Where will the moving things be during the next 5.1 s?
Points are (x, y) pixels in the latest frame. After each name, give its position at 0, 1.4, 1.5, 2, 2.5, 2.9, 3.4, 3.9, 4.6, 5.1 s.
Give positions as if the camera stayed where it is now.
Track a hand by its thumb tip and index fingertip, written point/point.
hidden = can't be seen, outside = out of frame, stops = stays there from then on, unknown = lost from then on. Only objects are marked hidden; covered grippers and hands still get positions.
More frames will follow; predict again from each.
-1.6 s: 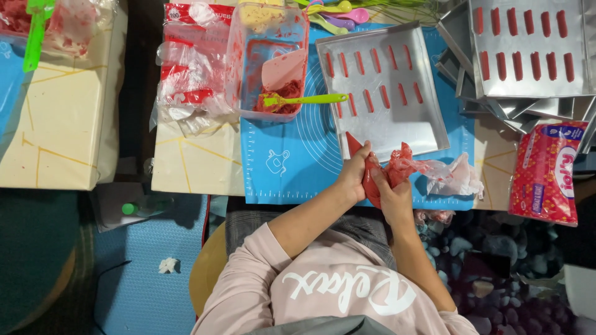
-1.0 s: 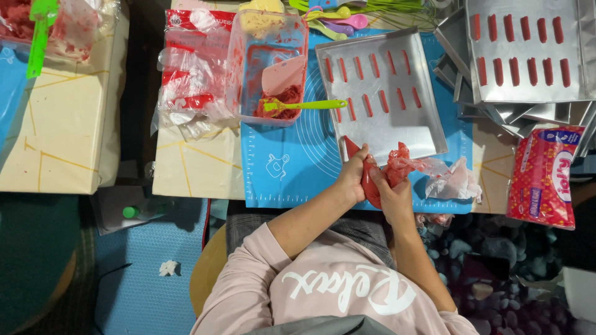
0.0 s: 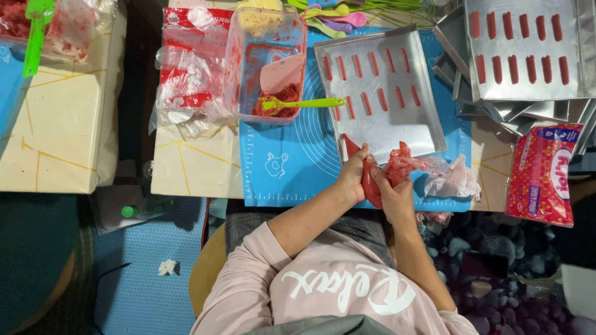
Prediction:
piping bag of red dough: (385, 177) (386, 184) (385, 185) (387, 188) (389, 192) (388, 193) (389, 193) (389, 191) (393, 190) (399, 177)
left hand: (366, 142)/(368, 158) (369, 150)/(366, 170) (370, 150)/(366, 171) (372, 153)/(368, 175) (373, 158)/(370, 179) (373, 159)/(369, 181) (373, 160)/(369, 181) (374, 161)/(372, 181) (379, 162)/(378, 179) (381, 140)/(388, 159)
right hand: (374, 169)/(380, 181) (377, 179)/(385, 190) (377, 180)/(386, 192) (378, 185)/(387, 194) (381, 188)/(390, 197) (380, 190)/(389, 199) (379, 189)/(388, 199) (380, 184)/(392, 190) (383, 181)/(395, 186) (393, 168)/(398, 177)

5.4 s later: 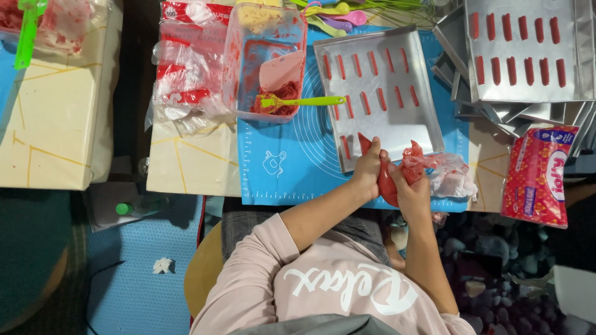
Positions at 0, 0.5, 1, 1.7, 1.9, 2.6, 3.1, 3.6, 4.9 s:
piping bag of red dough: (396, 173) (395, 172) (395, 173) (398, 177) (399, 179) (401, 185) (402, 190) (403, 191) (417, 189)
left hand: (376, 137)/(383, 155) (375, 137)/(381, 155) (376, 139)/(381, 157) (378, 142)/(383, 162) (378, 143)/(382, 164) (381, 148)/(384, 172) (382, 153)/(385, 176) (383, 154)/(386, 177) (395, 144)/(402, 158)
right hand: (389, 165)/(396, 174) (389, 165)/(396, 171) (387, 166)/(395, 173) (390, 170)/(399, 178) (388, 170)/(397, 178) (392, 176)/(400, 185) (394, 181)/(402, 189) (394, 182)/(402, 190) (415, 177)/(421, 183)

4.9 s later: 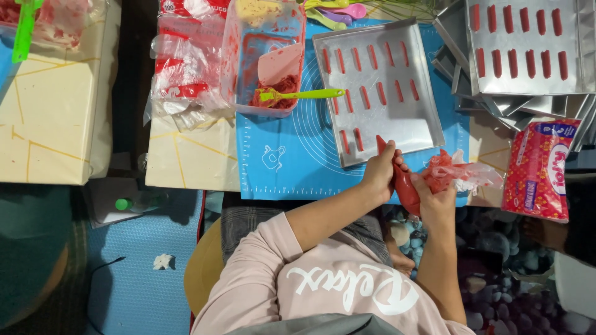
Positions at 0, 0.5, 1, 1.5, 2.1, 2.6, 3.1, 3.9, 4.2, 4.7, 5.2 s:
piping bag of red dough: (413, 185) (411, 168) (412, 166) (411, 167) (412, 171) (415, 176) (417, 180) (418, 184) (418, 185) (419, 185) (432, 186)
left hand: (392, 141)/(398, 154) (381, 132)/(391, 142) (381, 130)/(390, 140) (381, 129)/(391, 140) (382, 133)/(392, 144) (385, 139)/(396, 151) (388, 144)/(398, 156) (390, 149)/(400, 161) (391, 150)/(401, 163) (388, 152)/(399, 162) (404, 144)/(417, 156)
right hand: (411, 174)/(417, 180) (409, 156)/(416, 164) (406, 154)/(415, 162) (408, 157)/(416, 164) (409, 159)/(417, 168) (411, 164)/(420, 174) (414, 169)/(421, 178) (413, 176)/(421, 183) (411, 177)/(421, 184) (412, 176)/(421, 183) (431, 172)/(441, 178)

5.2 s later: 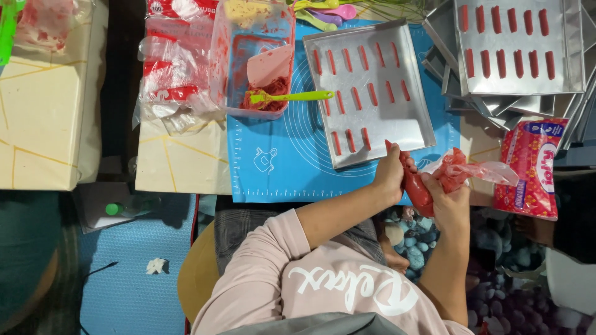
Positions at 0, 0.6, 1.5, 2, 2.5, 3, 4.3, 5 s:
piping bag of red dough: (424, 186) (423, 164) (422, 165) (424, 169) (426, 174) (428, 180) (439, 185) (440, 159)
left hand: (396, 144)/(409, 156) (389, 128)/(400, 136) (389, 131)/(399, 139) (392, 136)/(401, 143) (395, 142)/(404, 151) (399, 150)/(405, 157) (404, 144)/(420, 155) (402, 124)/(415, 130)
right hand: (422, 173)/(432, 179) (418, 151)/(427, 156) (417, 151)/(426, 157) (418, 155)/(428, 160) (422, 161)/(432, 166) (425, 168)/(434, 171) (437, 170)/(447, 175) (435, 143)/(444, 148)

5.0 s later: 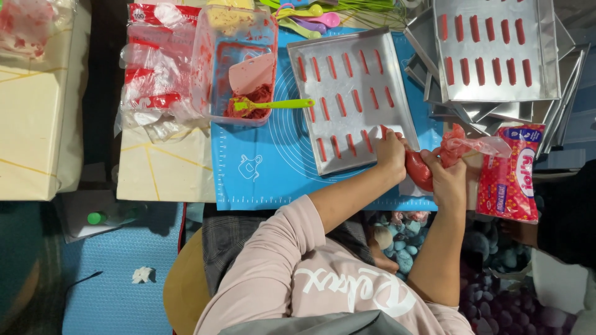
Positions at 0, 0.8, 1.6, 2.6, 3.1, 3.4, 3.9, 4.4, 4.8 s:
piping bag of red dough: (426, 166) (424, 167) (428, 176) (430, 183) stops
left hand: (389, 130)/(402, 136) (387, 133)/(399, 140) (393, 144)/(402, 149) (396, 152)/(404, 158) (393, 150)/(405, 154) (408, 154)/(413, 161) (432, 171)/(413, 166) (433, 166)/(414, 163) (428, 167)/(418, 168)
right hand: (420, 149)/(429, 154) (417, 150)/(427, 156) (423, 159)/(433, 165) (426, 167)/(436, 172) (427, 165)/(437, 170) (432, 173)/(442, 176) (431, 176)/(442, 179) (427, 167)/(437, 173) (425, 171)/(438, 178)

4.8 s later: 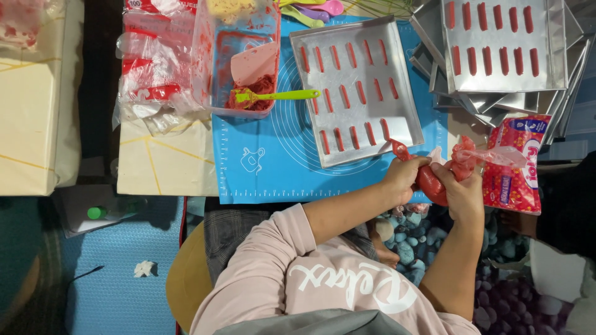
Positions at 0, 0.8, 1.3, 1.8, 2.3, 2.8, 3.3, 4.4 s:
piping bag of red dough: (438, 176) (444, 174) (439, 171) (424, 178) (442, 173) (447, 164) (445, 163) (442, 161)
left hand: (432, 158)/(421, 160) (418, 134)/(429, 142) (452, 150)/(450, 148) (413, 134)/(424, 161) (428, 125)/(434, 142) (424, 116)/(426, 132) (409, 124)/(421, 132) (401, 126)/(414, 133)
right hand: (430, 162)/(442, 169) (438, 164)/(453, 166) (437, 161)/(452, 168) (412, 175)/(425, 181) (444, 167)/(455, 171) (448, 155)/(458, 155) (449, 153)/(459, 154) (443, 152)/(453, 153)

